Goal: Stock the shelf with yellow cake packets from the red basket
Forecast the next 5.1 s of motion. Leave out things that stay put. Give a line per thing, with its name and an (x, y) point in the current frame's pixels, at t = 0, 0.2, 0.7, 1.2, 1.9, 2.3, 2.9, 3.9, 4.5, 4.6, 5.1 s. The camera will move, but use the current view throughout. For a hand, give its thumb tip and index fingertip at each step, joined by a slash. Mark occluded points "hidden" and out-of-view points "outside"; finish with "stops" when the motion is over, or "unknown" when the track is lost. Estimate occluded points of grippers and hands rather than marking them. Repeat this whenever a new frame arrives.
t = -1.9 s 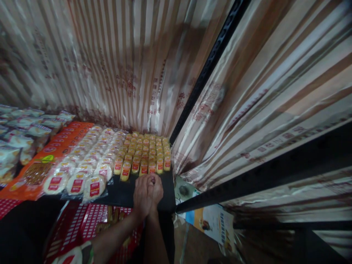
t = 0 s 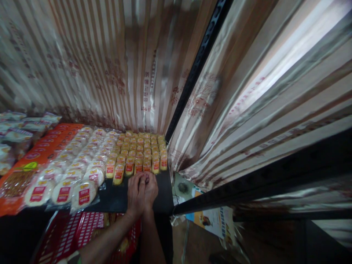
left hand: (142, 179)/(145, 175) (143, 179)/(146, 176) (143, 184)/(150, 174) (147, 181)/(151, 171) (147, 181)/(153, 169) (138, 187)/(143, 176) (112, 191)/(117, 178) (116, 190)/(121, 179) stops
right hand: (146, 176)/(143, 175) (146, 176)/(143, 176) (162, 170)/(166, 162) (156, 166)/(164, 160) (157, 167)/(162, 161) (153, 176)/(154, 169) (126, 184)/(122, 178) (127, 184)/(121, 179) (133, 183)/(132, 174) stops

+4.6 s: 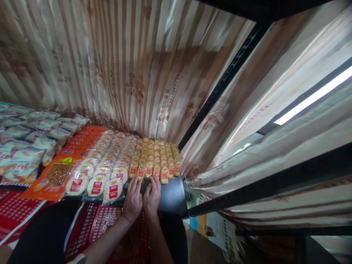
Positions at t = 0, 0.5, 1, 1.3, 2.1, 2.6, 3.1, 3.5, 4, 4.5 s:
left hand: (136, 192)/(142, 179) (137, 192)/(144, 181) (138, 192)/(144, 182) (139, 192)/(144, 182) (137, 193)/(143, 183) (138, 193)/(143, 184) (138, 194)/(144, 186) (138, 194)/(144, 187) (140, 196)/(145, 189) (132, 216)/(144, 201)
right hand: (152, 185)/(150, 177) (153, 186)/(151, 179) (152, 186)/(148, 180) (153, 187)/(148, 182) (155, 186)/(150, 182) (161, 185)/(163, 180) (157, 184)/(160, 182) (159, 180)/(159, 181) (164, 180)/(160, 183) (162, 185)/(159, 186)

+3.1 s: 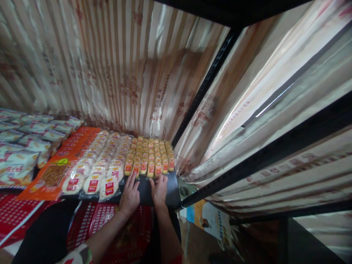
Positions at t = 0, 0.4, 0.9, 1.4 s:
left hand: (134, 189)/(139, 182) (134, 189)/(140, 182) (136, 191)/(141, 184) (129, 210)/(140, 196)

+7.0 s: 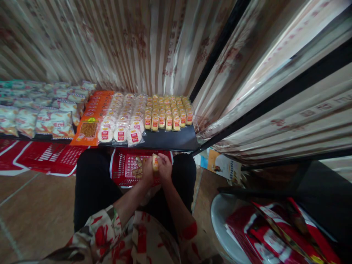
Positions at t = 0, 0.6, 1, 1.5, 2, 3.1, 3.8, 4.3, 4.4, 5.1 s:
yellow cake packet with red label: (156, 163) (155, 156) (154, 155) (155, 162) (163, 152) (156, 148) (157, 146) (162, 143) (162, 143) (180, 133)
left hand: (153, 156)/(156, 160) (151, 151)/(154, 152) (154, 150)/(155, 150) (159, 154)/(158, 157) (154, 146)/(158, 148) (154, 142)/(154, 142) (155, 139)/(154, 139) (159, 143)/(160, 141) (159, 143)/(160, 141) (178, 137)/(180, 132)

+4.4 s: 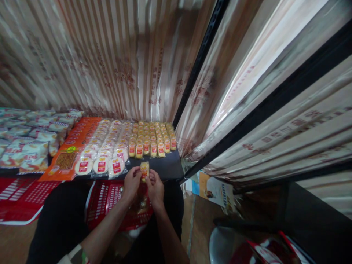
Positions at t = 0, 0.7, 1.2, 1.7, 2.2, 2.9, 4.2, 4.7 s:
yellow cake packet with red label: (145, 172) (163, 159) (172, 152) (175, 148) stops
left hand: (141, 172)/(143, 169) (161, 165)/(162, 159) (171, 158)/(173, 153) (175, 153)/(173, 148) (175, 154)/(176, 149) (178, 154)/(180, 149) (174, 154)/(178, 150) (175, 156)/(181, 151)
right hand: (147, 176)/(149, 171) (165, 165)/(165, 161) (174, 158)/(174, 154) (175, 154)/(178, 149) stops

